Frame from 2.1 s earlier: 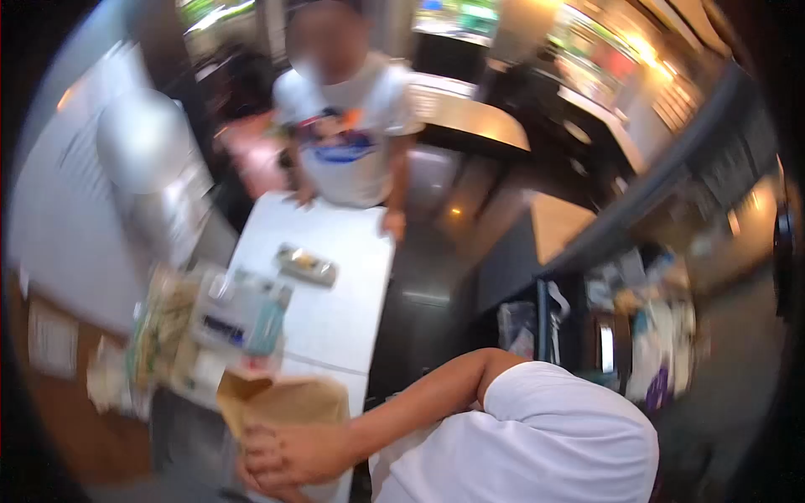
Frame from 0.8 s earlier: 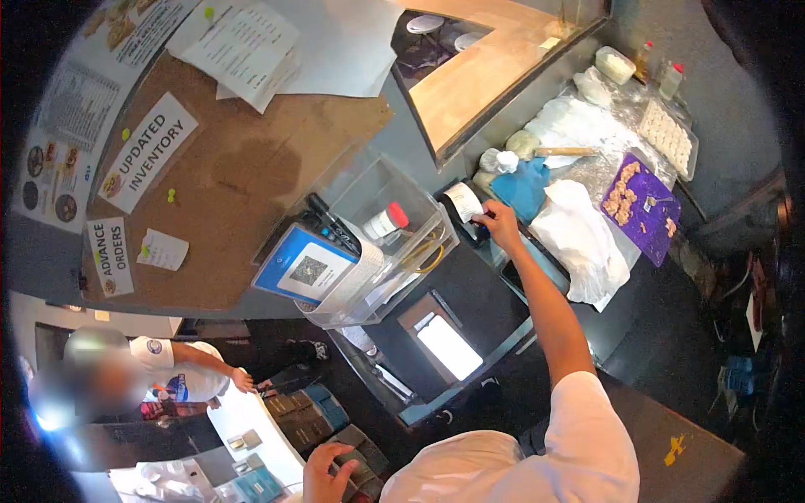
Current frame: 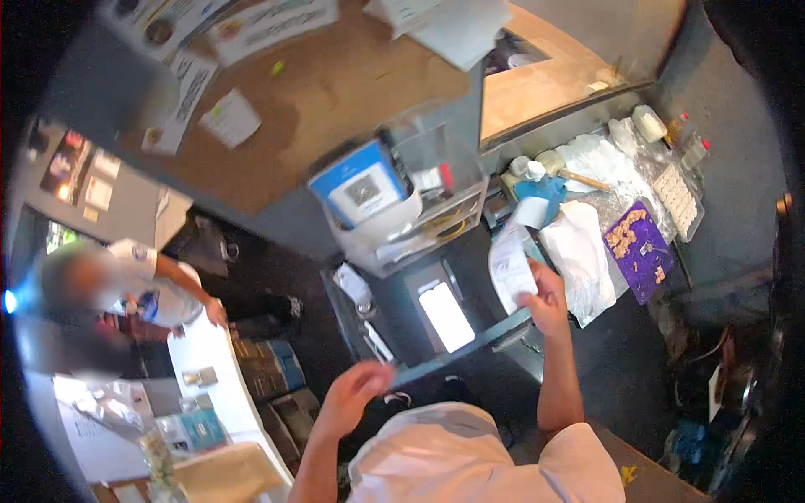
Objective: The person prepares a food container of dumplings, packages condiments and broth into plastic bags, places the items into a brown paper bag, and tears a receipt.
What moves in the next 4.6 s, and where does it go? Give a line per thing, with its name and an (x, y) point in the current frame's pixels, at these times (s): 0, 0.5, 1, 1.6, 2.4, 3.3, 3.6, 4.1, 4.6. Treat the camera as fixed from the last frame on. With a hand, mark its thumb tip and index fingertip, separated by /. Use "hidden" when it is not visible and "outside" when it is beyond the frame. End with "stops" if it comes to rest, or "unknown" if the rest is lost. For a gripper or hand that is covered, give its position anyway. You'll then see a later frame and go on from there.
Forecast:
white printed receipt: (512, 262) (393, 412) (330, 429) (309, 450) (274, 438) (255, 432) (246, 436) (231, 442) (292, 386)
small white receipt stub: hidden hidden hidden hidden hidden (328, 416) (327, 398) (354, 411) (363, 396)
left hand: (379, 381)/(384, 369) (370, 417)/(380, 396) (315, 422)/(319, 411) (297, 440)/(304, 432) (266, 441)/(274, 434) (252, 449)/(232, 416) (247, 448)/(227, 415) (237, 455)/(222, 420) (263, 399)/(250, 376)
right hand: (517, 295)/(522, 290) (433, 411)/(432, 395) (328, 429)/(340, 417) (308, 445)/(321, 442) (294, 431)/(308, 424) (285, 412)/(302, 408) (292, 395)/(308, 390) (309, 393)/(316, 385) (323, 388)/(334, 381)

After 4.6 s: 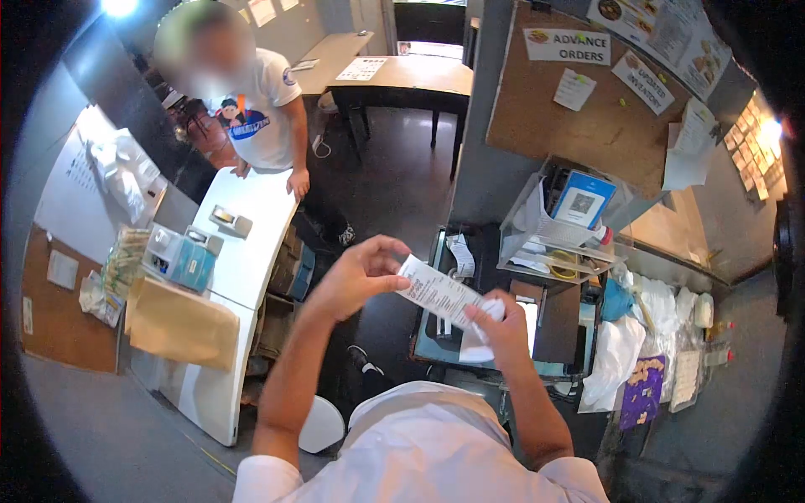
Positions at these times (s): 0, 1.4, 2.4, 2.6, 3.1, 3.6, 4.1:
brown paper bag: (182, 323) (182, 323) (182, 323) (183, 313) (186, 313) (167, 315) (166, 320)
white printed receipt: (443, 294) (459, 284) hidden hidden hidden hidden hidden
small white receipt stub: (477, 343) (473, 366) (224, 259) stops
left hand: (410, 286)/(409, 257) (459, 274)/(458, 259) (171, 343)/(164, 349) (159, 346)/(147, 351) (143, 332)/(140, 334) (143, 291)/(139, 286) (143, 286)/(141, 283)
right hand: (463, 314)/(473, 315) (488, 334)/(478, 337) (228, 258)/(228, 251) (218, 255)/(220, 247) (158, 293)/(150, 282) (164, 293)/(164, 271) (160, 286)/(158, 281)

